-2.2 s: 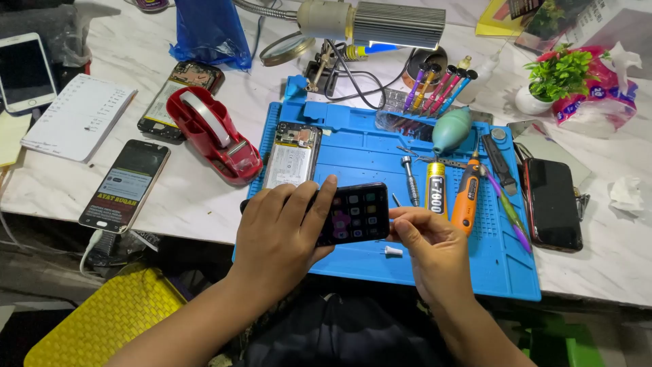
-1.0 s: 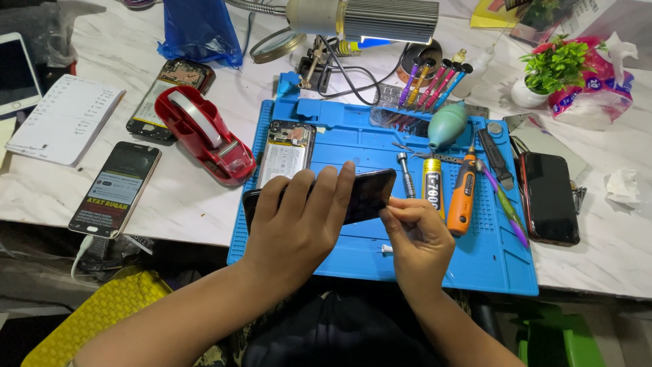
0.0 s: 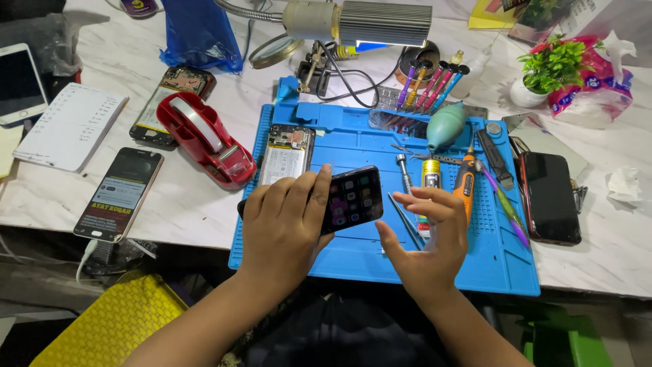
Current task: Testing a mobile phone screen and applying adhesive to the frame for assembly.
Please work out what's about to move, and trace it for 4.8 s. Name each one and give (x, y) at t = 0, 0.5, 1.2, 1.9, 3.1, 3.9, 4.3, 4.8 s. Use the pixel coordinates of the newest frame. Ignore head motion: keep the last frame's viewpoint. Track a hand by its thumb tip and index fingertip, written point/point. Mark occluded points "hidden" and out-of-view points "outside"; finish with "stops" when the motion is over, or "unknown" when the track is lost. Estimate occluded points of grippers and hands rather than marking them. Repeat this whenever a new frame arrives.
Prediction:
black smartphone with lit screen: (334, 201) (338, 205) (331, 223) (285, 230) (300, 206) (220, 232) (200, 236) (203, 236)
left hand: (334, 221)/(326, 169) (331, 229)/(332, 173) (334, 259)/(319, 193) (306, 272)/(279, 193) (246, 203)/(308, 171) (163, 242)/(241, 194) (145, 245)/(223, 197) (160, 250)/(216, 209)
right hand: (380, 221)/(409, 208) (368, 219)/(400, 213) (390, 219)/(393, 221) (375, 228)/(371, 231) (359, 248)/(366, 197) (262, 214)/(244, 196) (241, 301)/(234, 264) (223, 147)/(233, 154)

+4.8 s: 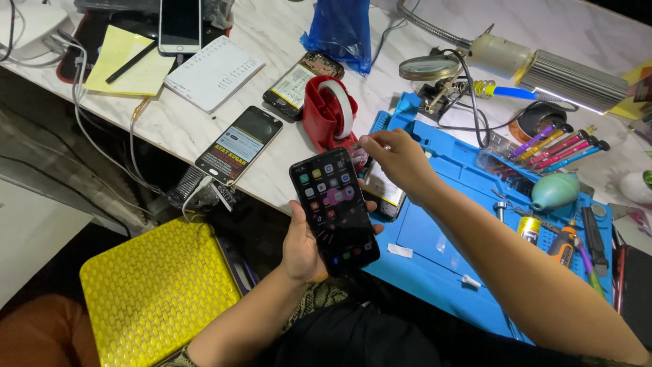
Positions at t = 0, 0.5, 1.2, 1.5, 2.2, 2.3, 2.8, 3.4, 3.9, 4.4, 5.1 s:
black smartphone with lit screen: (334, 211) (337, 211) (342, 219) (330, 211) (343, 223) (351, 231) (382, 268) (400, 306) (404, 307) (405, 307) (443, 323)
left hand: (293, 209)/(354, 191) (298, 206)/(358, 192) (305, 208)/(367, 204) (290, 202)/(352, 194) (305, 204)/(367, 206) (315, 214)/(368, 216) (356, 228)/(414, 260) (389, 253)/(428, 280) (393, 257)/(431, 281) (400, 259)/(438, 285) (416, 293)/(442, 351)
right hand: (362, 138)/(361, 146) (363, 140)/(358, 149) (366, 148)/(365, 161) (384, 137)/(368, 152) (381, 154)/(380, 159) (394, 159)/(395, 162) (469, 230)/(519, 151) (478, 267)/(466, 217) (482, 265)/(463, 223) (477, 288)/(459, 222) (491, 314)/(490, 297)

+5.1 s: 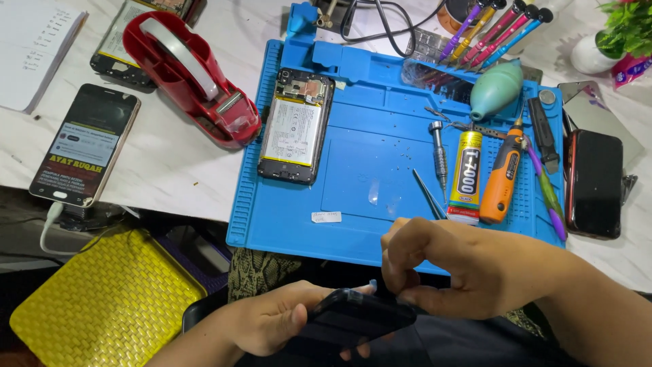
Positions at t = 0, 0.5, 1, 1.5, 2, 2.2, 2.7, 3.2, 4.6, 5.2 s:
black smartphone with lit screen: (354, 318) (367, 323) (365, 329) (344, 297) (342, 276) (342, 274) (322, 240) (342, 228) (363, 242) (363, 236)
left hand: (301, 307)/(368, 338) (319, 316)/(384, 288) (316, 322)/(379, 283) (299, 278)/(351, 225) (301, 249)/(359, 211) (301, 243)/(378, 243) (255, 208)/(347, 188) (274, 202)/(372, 182) (326, 230)/(351, 173) (334, 234)/(365, 176)
right hand: (408, 293)/(400, 278) (408, 305)/(408, 272) (400, 317)/(397, 244) (411, 258)/(437, 207) (407, 211)/(430, 175) (397, 224)/(426, 181) outside/(361, 330) (377, 362)/(370, 314) (402, 250)/(381, 221) (399, 254)/(378, 218)

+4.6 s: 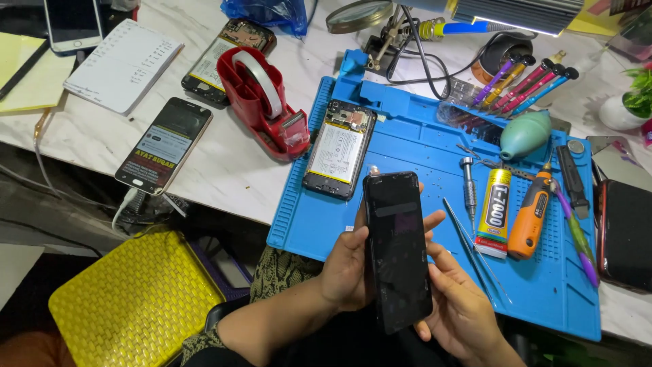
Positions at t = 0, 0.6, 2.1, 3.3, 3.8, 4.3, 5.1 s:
black smartphone with lit screen: (397, 252) (397, 247) (395, 238) (398, 238) (398, 237) (394, 238) (433, 249)
left hand: (370, 229)/(394, 185) (375, 236)/(405, 190) (371, 214)/(373, 161) (380, 229)/(399, 176) (381, 228)/(395, 172) (368, 214)/(374, 164) (390, 232)/(406, 189)
right hand: (431, 267)/(412, 239) (428, 271)/(409, 238) (424, 267)/(407, 234) (425, 260)/(407, 235) (424, 263)/(409, 233) (423, 266)/(405, 235) (472, 265)/(439, 233)

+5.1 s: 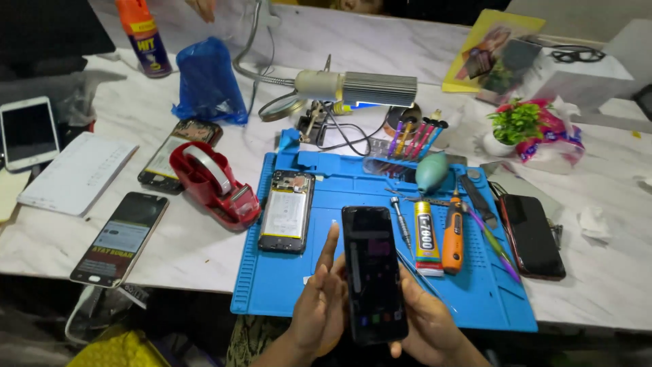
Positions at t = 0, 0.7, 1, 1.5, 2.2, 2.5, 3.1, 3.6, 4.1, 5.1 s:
black smartphone with lit screen: (374, 274) (517, 152) (501, 131) (472, 29) (413, 23) (411, 33) hidden hidden hidden hidden
left hand: (325, 262)/(336, 226) (318, 280)/(314, 283) (295, 268)/(306, 277) (303, 265)/(300, 265) (285, 260)/(288, 260) (281, 255)/(275, 257) (215, 235)/(233, 228) (234, 217)/(188, 182) (230, 211)/(224, 186) (232, 216)/(225, 191)
right hand: (406, 280)/(378, 260) (534, 182)/(523, 151) (524, 153)/(507, 131) (495, 39)/(481, 28) (435, 20)/(430, 8) (429, 7)/(425, 4) (404, 164)/(389, 168) (224, 180)/(229, 190) (232, 204)/(249, 219) (370, 226)/(380, 219)

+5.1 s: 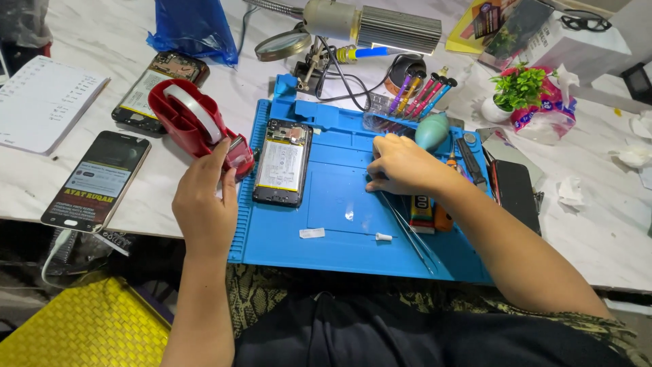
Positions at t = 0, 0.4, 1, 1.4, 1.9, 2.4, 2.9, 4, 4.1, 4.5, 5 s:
small strip of clear tape: hidden hidden hidden hidden hidden hidden hidden (387, 170) (387, 169) (388, 178) (386, 185)
left hand: (232, 170)/(226, 143) (232, 169)/(225, 143) (232, 171)/(226, 144) (231, 171)/(225, 144) (232, 170)/(227, 144) (231, 171)/(225, 144) (232, 171)/(225, 144) (235, 176)/(246, 155) (264, 186)/(283, 165) (341, 187)/(332, 204) (374, 184)/(358, 161)
right hand: (372, 188)/(382, 181) (376, 186)/(385, 182) (372, 178)/(379, 172) (376, 172)/(384, 166) (368, 167)/(375, 159) (357, 168)/(363, 161) (363, 155)/(372, 150) (379, 153)/(395, 172) (384, 154)/(397, 172) (397, 168)/(394, 189) (406, 165)/(401, 196)

